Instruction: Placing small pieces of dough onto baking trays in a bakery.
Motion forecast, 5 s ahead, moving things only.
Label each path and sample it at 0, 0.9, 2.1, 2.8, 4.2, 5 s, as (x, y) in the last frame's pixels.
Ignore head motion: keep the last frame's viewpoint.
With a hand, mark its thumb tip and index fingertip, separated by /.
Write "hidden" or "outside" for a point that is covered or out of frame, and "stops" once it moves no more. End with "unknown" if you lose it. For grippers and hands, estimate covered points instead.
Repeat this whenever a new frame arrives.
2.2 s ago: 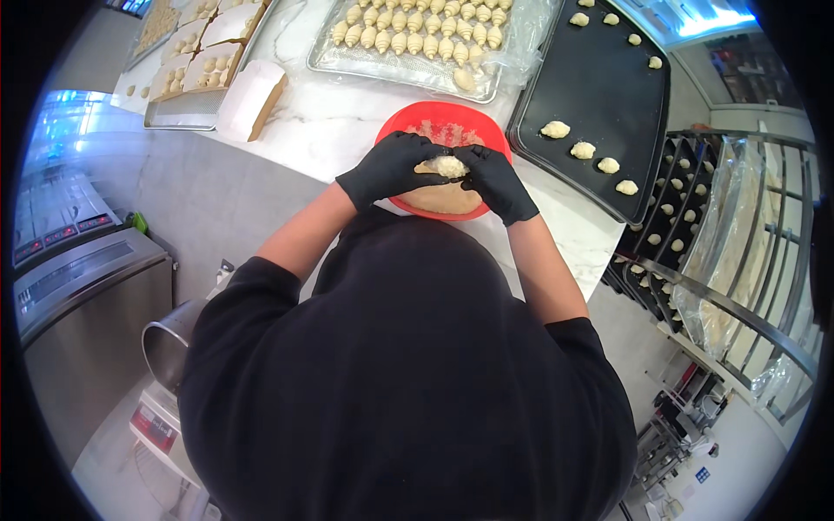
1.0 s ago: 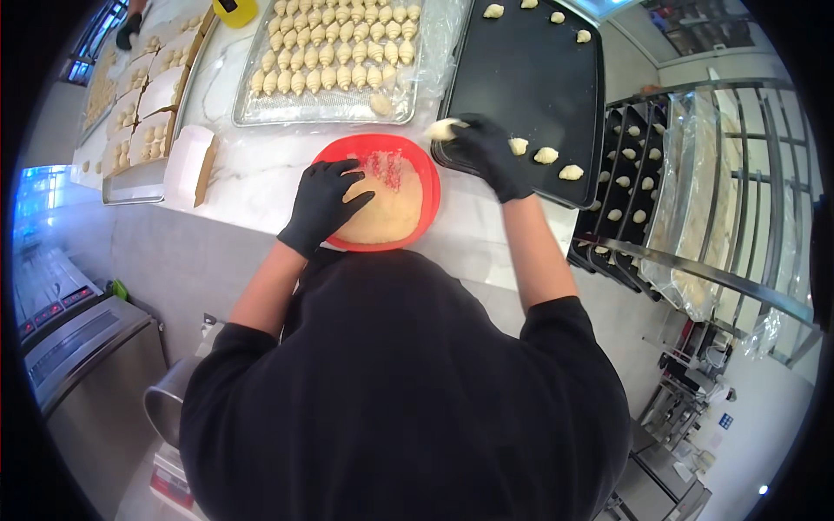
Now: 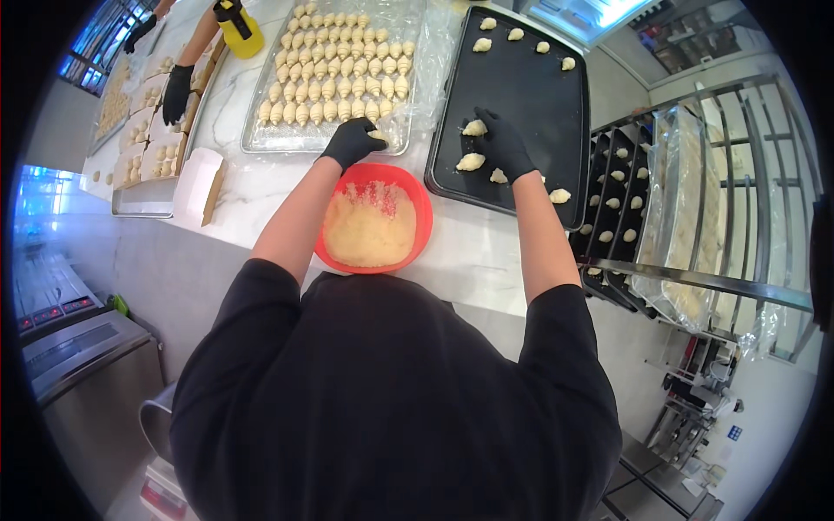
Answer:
small raw croissant: (378, 135) (364, 196) (371, 223) (362, 229) (337, 204) (352, 214)
left hand: (384, 144)/(372, 135) (374, 194)/(368, 165) (334, 197)/(333, 182) (339, 204)/(343, 189) (342, 216)/(339, 196) (358, 224)/(357, 206)
right hand: (481, 136)/(475, 118) (385, 186)/(369, 180) (381, 226)/(378, 219) (376, 234)/(367, 223) (361, 242)/(353, 223) (378, 204)/(368, 191)

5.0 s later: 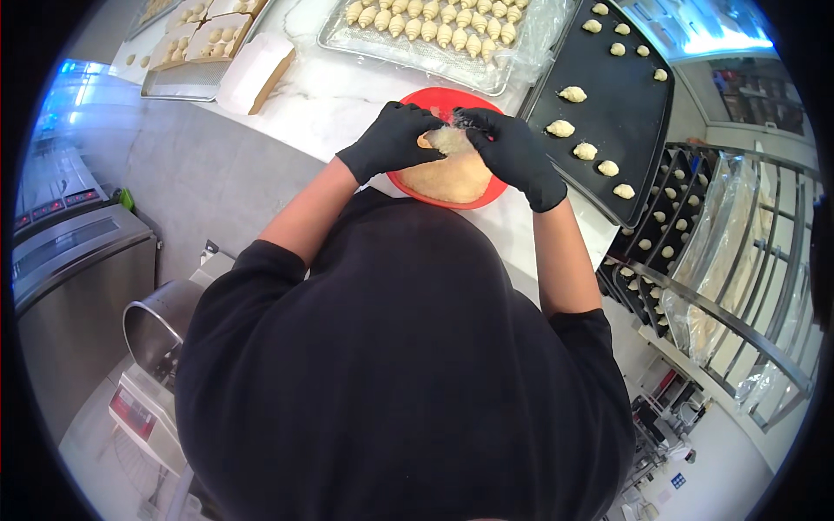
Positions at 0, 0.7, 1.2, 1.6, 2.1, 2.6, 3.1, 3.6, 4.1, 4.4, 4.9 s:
small raw croissant: (442, 138) (450, 133) (483, 145) (598, 120) stops
small raw croissant: hidden hidden hidden hidden hidden hidden hidden hidden (475, 115) (451, 134) (439, 167)
left hand: (434, 152)/(439, 132) (442, 148)/(446, 123) (465, 159)/(468, 133) (433, 111)/(436, 103) (435, 44)/(434, 33) (486, 66)/(492, 48) (483, 67)/(491, 47) (482, 69)/(491, 50) (464, 128)/(479, 97) (430, 121)/(438, 94) (413, 120)/(414, 103)
right hand: (472, 136)/(463, 120) (469, 137)/(458, 137) (501, 142)/(492, 138) (609, 122)/(603, 120) (577, 117)/(577, 110) (475, 182)/(471, 158) (484, 193)/(484, 172) (488, 194)/(488, 175) (504, 126)/(483, 114) (452, 142)/(445, 133) (436, 183)/(430, 170)

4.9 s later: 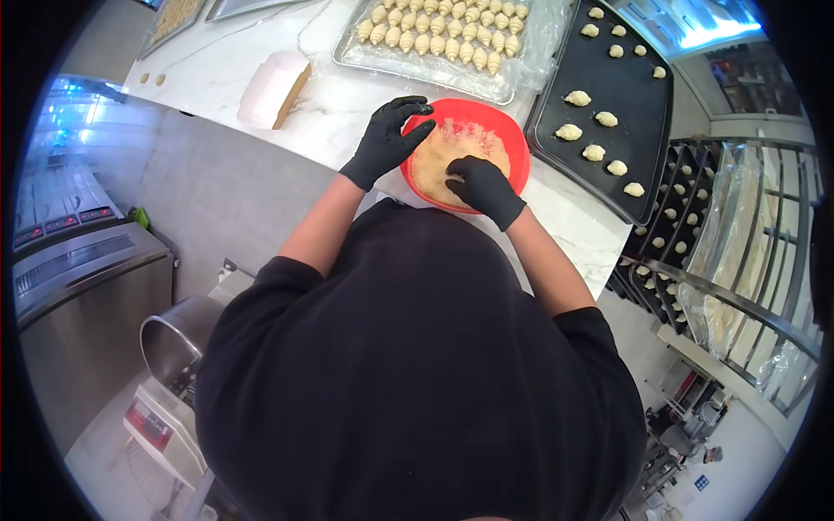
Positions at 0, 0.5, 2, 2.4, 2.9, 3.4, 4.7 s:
small raw croissant: (456, 176) (452, 184) (454, 149) (489, 141) (624, 136) stops
left hand: (430, 129)/(430, 113) (431, 131)/(435, 118) (453, 164)/(452, 144) (472, 162)/(476, 133) (435, 122)/(438, 100) (414, 58)/(410, 48) (381, 32)/(365, 31)
right hand: (454, 191)/(447, 178) (455, 191)/(446, 181) (474, 153)/(485, 133) (513, 140)/(500, 132) (630, 142)/(623, 139) (610, 168)/(611, 149) (590, 206)/(596, 186)

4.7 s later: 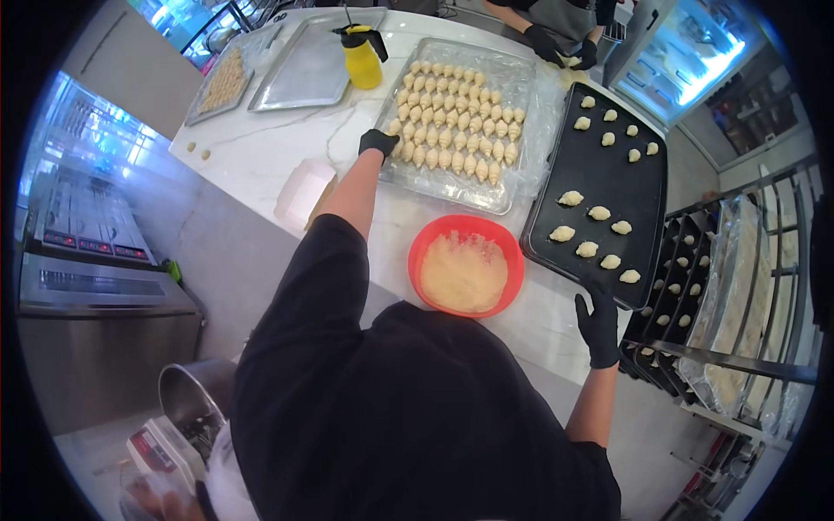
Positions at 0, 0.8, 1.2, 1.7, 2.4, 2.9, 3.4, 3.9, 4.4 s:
small raw croissant: (395, 147) (477, 223) (476, 258) (463, 279) (473, 272) (470, 271) (466, 266) (593, 252) (642, 242)
left hand: (398, 145)/(384, 142) (471, 226)/(466, 207) (457, 242)/(456, 226) (453, 244)/(451, 233) (448, 247)/(451, 231) (457, 271)/(466, 242) (457, 275)/(460, 256) (460, 274)/(465, 248) (443, 209)/(442, 195)
right hand: (581, 301)/(586, 282) (502, 248)/(494, 231) (481, 253)/(474, 247) (468, 280)/(466, 272) (476, 274)/(473, 265) (486, 260)/(475, 263) (488, 255)/(479, 249) (597, 250)/(591, 241) (645, 240)/(645, 239)

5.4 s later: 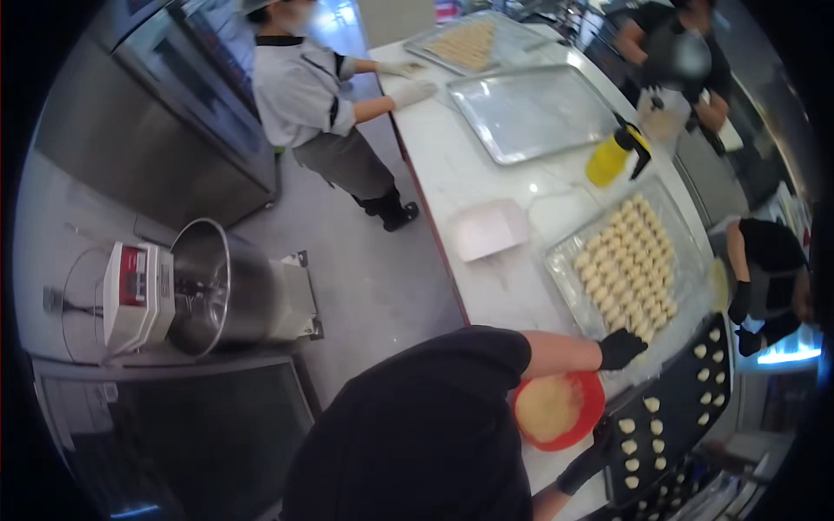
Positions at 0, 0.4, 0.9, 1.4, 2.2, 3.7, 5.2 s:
small raw croissant: (612, 358) (606, 371) (543, 390) (539, 402) (551, 395) (563, 369) (562, 385)
left hand: (631, 366)/(641, 357) (596, 385)/(606, 362) (549, 361)/(557, 347) (536, 359)/(545, 348) (538, 377)/(559, 366) (544, 367)/(560, 352) (544, 380)/(557, 366)
right hand: (603, 434)/(608, 422) (599, 379)/(606, 362) (540, 387)/(544, 375) (535, 401)/(536, 391) (550, 387)/(550, 380) (518, 382)/(528, 366) (551, 407)/(576, 383)

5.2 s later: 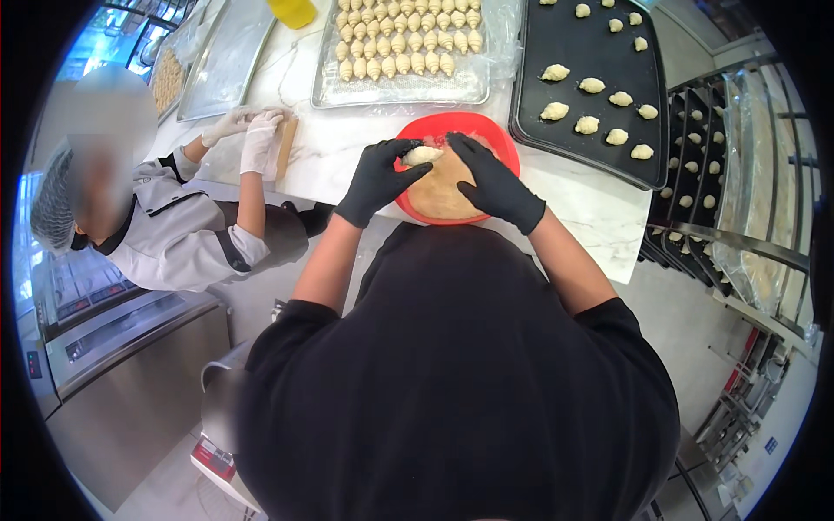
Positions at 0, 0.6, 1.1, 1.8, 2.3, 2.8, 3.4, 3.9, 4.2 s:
small raw croissant: (421, 155) (474, 115) (552, 31) stops
small raw croissant: (345, 69) (345, 69) (345, 69) (340, 88) (422, 101) (473, 131) (484, 148) (458, 157) (454, 186)
left hand: (421, 169)/(418, 148) (449, 149)/(441, 120) (384, 112)/(374, 97) (345, 78)/(338, 78) (425, 110)/(418, 81) (438, 129)/(441, 120) (467, 183)/(467, 175) (429, 154)/(434, 150) (430, 141)/(434, 136)
right hand: (460, 180)/(450, 140) (486, 114)/(476, 107) (546, 33)/(539, 34) (448, 193)/(450, 186) (475, 133)/(464, 119) (480, 125)/(467, 123) (500, 142)/(488, 136) (462, 164)/(459, 154) (449, 194)/(440, 182)

